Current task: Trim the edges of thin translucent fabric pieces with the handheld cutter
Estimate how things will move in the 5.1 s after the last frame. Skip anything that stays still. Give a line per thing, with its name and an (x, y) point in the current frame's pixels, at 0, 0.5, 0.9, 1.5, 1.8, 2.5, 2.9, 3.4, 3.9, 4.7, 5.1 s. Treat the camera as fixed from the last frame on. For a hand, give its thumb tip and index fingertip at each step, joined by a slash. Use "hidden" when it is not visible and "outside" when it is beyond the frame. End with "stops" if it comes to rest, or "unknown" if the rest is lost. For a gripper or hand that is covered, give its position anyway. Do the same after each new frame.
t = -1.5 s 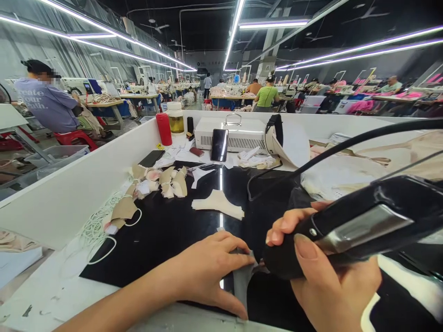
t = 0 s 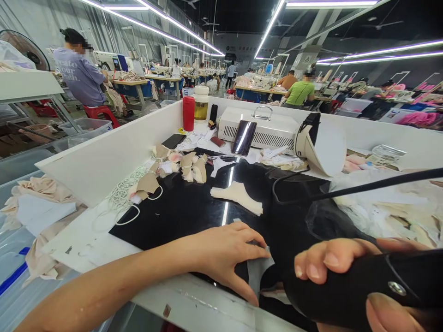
black handheld electric cutter: (395, 290) (436, 296) outside outside (442, 272) outside (438, 277) (442, 282) outside outside outside
thin translucent fabric piece: (256, 269) (270, 264) (272, 272) (263, 270) (265, 270) (269, 263) (268, 263) (267, 264) (271, 262) (272, 259) (273, 258)
left hand: (255, 308)/(273, 262) (256, 266)/(261, 262) (265, 272)/(269, 281) (264, 286)/(271, 280) (264, 285)/(273, 276) (266, 296)/(274, 281) (266, 298)/(273, 280) (264, 303)/(272, 279) (265, 310)/(274, 281) (267, 313)/(281, 283) (266, 313)/(282, 284)
right hand: (359, 282)/(377, 245) (401, 281)/(414, 248) (397, 249)/outside (364, 257)/(389, 236) (355, 251)/(390, 233) (357, 250)/(383, 235) (361, 266)/(380, 240) (357, 266)/(375, 241) (386, 251)/(433, 241) (379, 236)/(426, 233) (382, 238)/(422, 233)

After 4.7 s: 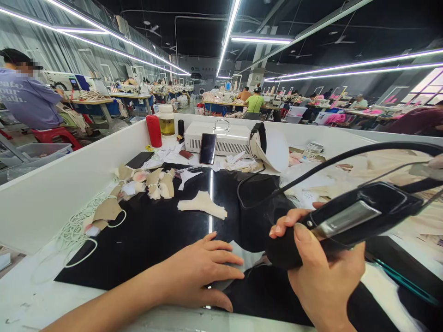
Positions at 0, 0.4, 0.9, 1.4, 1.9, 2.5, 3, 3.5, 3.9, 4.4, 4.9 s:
black handheld electric cutter: (339, 221) (341, 223) (357, 225) (364, 225) (371, 220) (370, 219) (365, 222) (355, 222) (350, 210) (318, 188) (318, 188)
thin translucent fabric piece: (239, 260) (239, 260) (239, 259) (239, 259) (241, 263) (234, 269) (234, 269) (234, 268) (229, 260) (232, 272) (202, 259)
left hand: (237, 317)/(248, 282) (236, 318)/(249, 282) (235, 319)/(249, 284) (235, 318)/(249, 283) (248, 297)/(260, 270) (257, 291)/(267, 259) (257, 291)/(267, 260) (256, 290)/(267, 261) (231, 249)/(239, 239) (225, 252)/(229, 252) (208, 253)/(206, 235)
right hand: (291, 220)/(317, 210) (292, 221)/(315, 211) (307, 217)/(336, 209) (310, 219)/(337, 211) (312, 217)/(332, 215) (309, 218)/(330, 215) (305, 218)/(328, 210) (299, 219)/(318, 216) (307, 221)/(330, 197) (255, 267)/(246, 251) (219, 253)/(216, 260)

